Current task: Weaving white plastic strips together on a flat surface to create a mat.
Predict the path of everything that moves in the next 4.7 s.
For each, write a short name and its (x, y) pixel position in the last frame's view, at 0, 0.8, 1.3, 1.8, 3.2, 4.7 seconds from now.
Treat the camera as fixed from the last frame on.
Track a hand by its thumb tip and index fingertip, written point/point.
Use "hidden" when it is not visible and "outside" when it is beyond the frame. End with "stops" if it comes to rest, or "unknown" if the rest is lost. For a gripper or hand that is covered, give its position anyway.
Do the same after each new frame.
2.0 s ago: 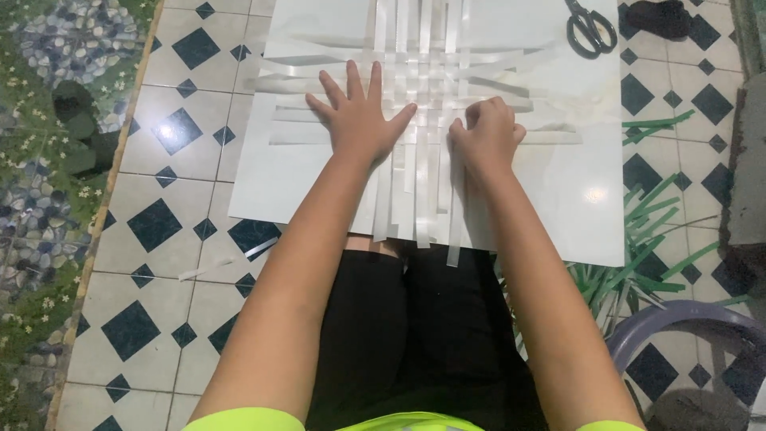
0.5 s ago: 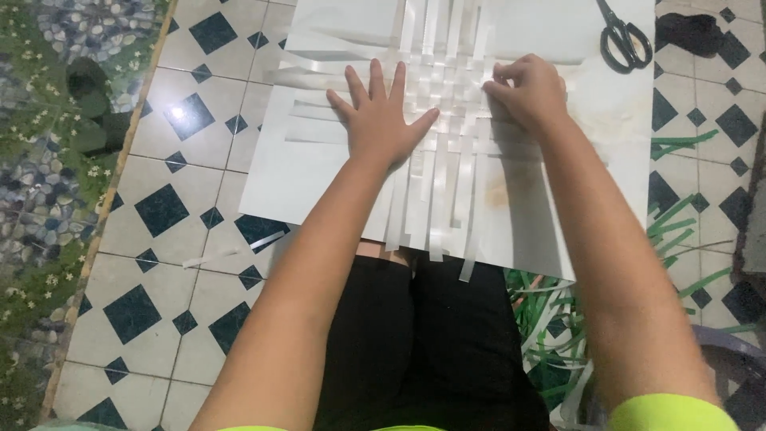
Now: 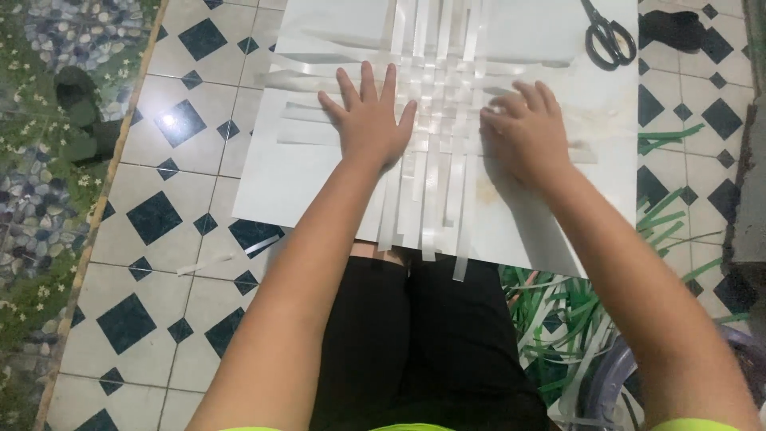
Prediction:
woven mat of white plastic strips: (436, 103) (436, 103) (433, 102) (429, 103) (422, 102) (420, 101)
left hand: (412, 101)/(389, 65) (410, 102)/(390, 65) (410, 102)/(389, 66) (377, 90)/(374, 64) (366, 114)/(373, 70) (378, 116)/(376, 68)
right hand: (487, 129)/(483, 118) (476, 123)/(481, 104) (474, 123)/(476, 109) (465, 128)/(475, 103) (466, 115)/(465, 99) (458, 117)/(463, 98)

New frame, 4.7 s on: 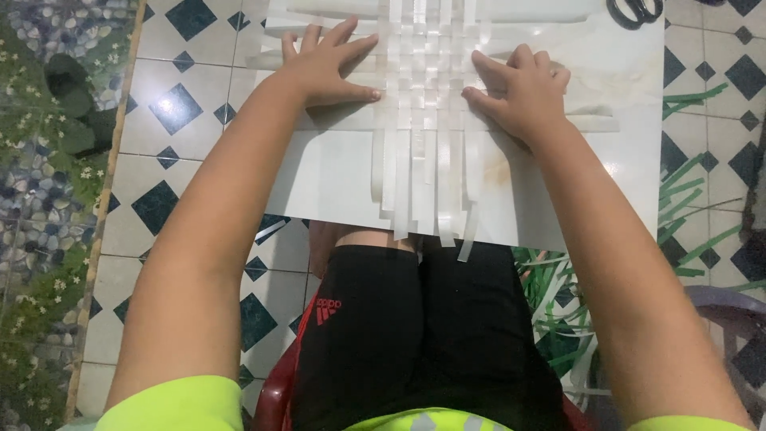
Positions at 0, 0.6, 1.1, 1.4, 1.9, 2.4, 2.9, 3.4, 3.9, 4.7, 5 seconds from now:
left hand: (381, 96)/(377, 41) (384, 96)/(376, 38) (386, 95)/(376, 39) (385, 95)/(378, 40) (386, 95)/(378, 39) (387, 96)/(377, 39) (388, 94)/(378, 38) (389, 95)/(377, 40) (392, 91)/(381, 41) (444, 132)/(442, 92) (443, 132)/(445, 95)
right hand: (467, 91)/(473, 69) (488, 79)/(479, 61) (486, 78)/(493, 85) (483, 85)/(503, 91) (494, 103)/(487, 63) (487, 106)/(491, 61) (488, 104)/(485, 75) (486, 106)/(486, 71) (467, 119)/(486, 75) (438, 138)/(445, 96) (439, 140)/(444, 96)

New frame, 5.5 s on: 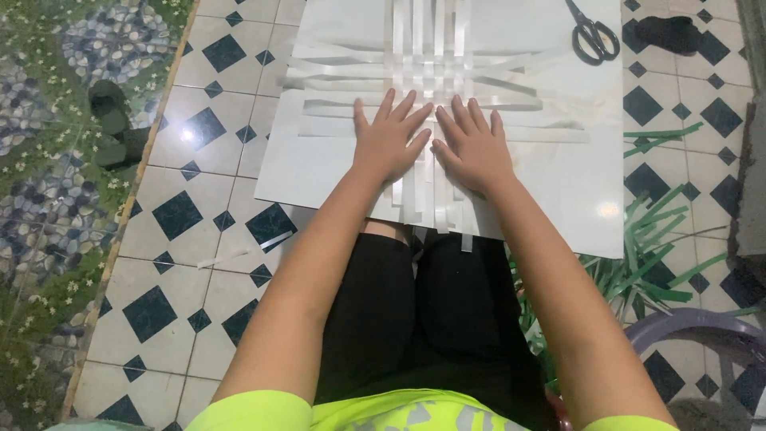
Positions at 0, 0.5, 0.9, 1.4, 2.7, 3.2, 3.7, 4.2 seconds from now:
right hand: (431, 142)/(436, 111) (431, 142)/(437, 111) (440, 134)/(465, 104) (452, 104)/(473, 67) (457, 103)/(483, 74) (530, 55)/(584, 60) (514, 67)/(512, 71) (518, 65)/(515, 74)

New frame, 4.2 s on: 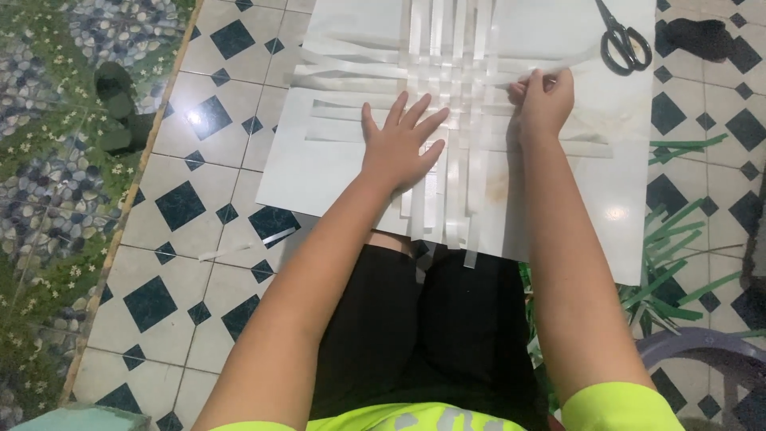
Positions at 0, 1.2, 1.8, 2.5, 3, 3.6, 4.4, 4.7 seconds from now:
woven mat of white plastic strips: (445, 101) (446, 99) (445, 98) (447, 99) (447, 103) (449, 114) (443, 117) (440, 124)
left hand: (440, 140)/(447, 112) (441, 138)/(448, 111) (441, 138)/(449, 111) (425, 124)/(435, 102) (376, 138)/(386, 132) (405, 155)/(403, 166) (398, 126)/(412, 145) (409, 156)/(400, 155)
right hand: (542, 72)/(539, 82) (487, 90)/(490, 90) (490, 101)/(502, 96) (485, 102)/(485, 85) (468, 201)/(487, 176) (514, 216)/(503, 198) (485, 223)/(495, 204) (487, 228)/(497, 208)

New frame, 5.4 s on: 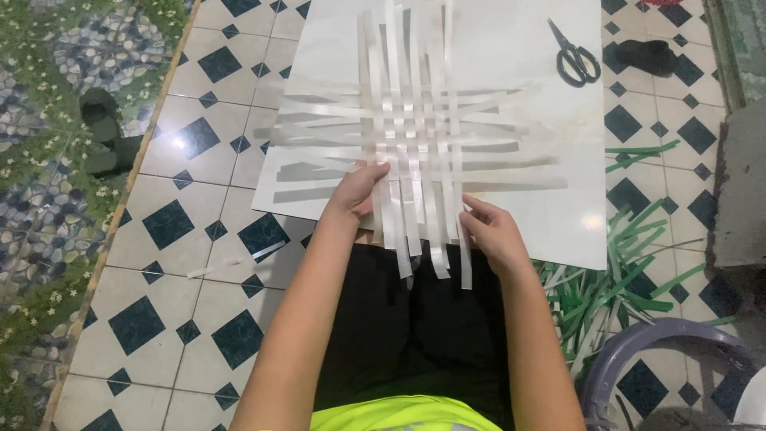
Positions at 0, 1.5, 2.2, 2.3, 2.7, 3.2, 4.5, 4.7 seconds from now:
woven mat of white plastic strips: (416, 132) (416, 135) (413, 124) (414, 115) (418, 106) (428, 109) (421, 107) (419, 105)
left hand: (391, 164)/(386, 159) (394, 169)/(385, 163) (390, 161)/(391, 154) (410, 139)/(397, 146) (326, 128)/(312, 139) (416, 165)/(411, 136) (386, 135)/(376, 100) (383, 139)/(370, 103)
right hand: (460, 218)/(467, 199) (462, 142)/(464, 135) (455, 135)/(460, 128) (459, 123)/(462, 123) (495, 201)/(504, 183) (551, 269)/(583, 239) (453, 164)/(471, 117) (454, 158)/(471, 116)

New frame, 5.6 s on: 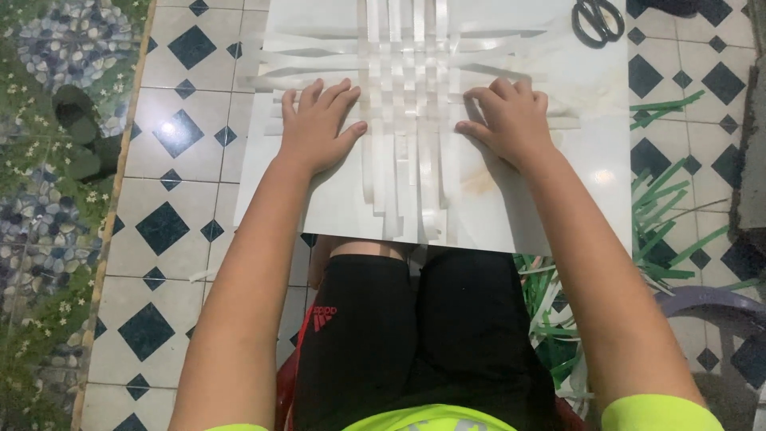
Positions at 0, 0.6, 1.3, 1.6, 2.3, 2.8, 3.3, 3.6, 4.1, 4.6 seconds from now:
left hand: (363, 123)/(358, 95) (357, 118)/(359, 85) (358, 118)/(358, 84) (356, 119)/(357, 84) (348, 84)/(344, 53) (360, 60)/(347, 28) (360, 61)/(346, 28) (360, 61)/(345, 30) (361, 61)/(342, 26) (380, 65)/(363, 32)
right hand: (458, 127)/(470, 99) (477, 120)/(469, 116) (474, 114)/(473, 79) (474, 114)/(474, 82) (458, 101)/(459, 59) (444, 64)/(457, 31) (440, 67)/(455, 27) (439, 68)/(454, 34) (441, 69)/(454, 40) (463, 167)/(454, 151)

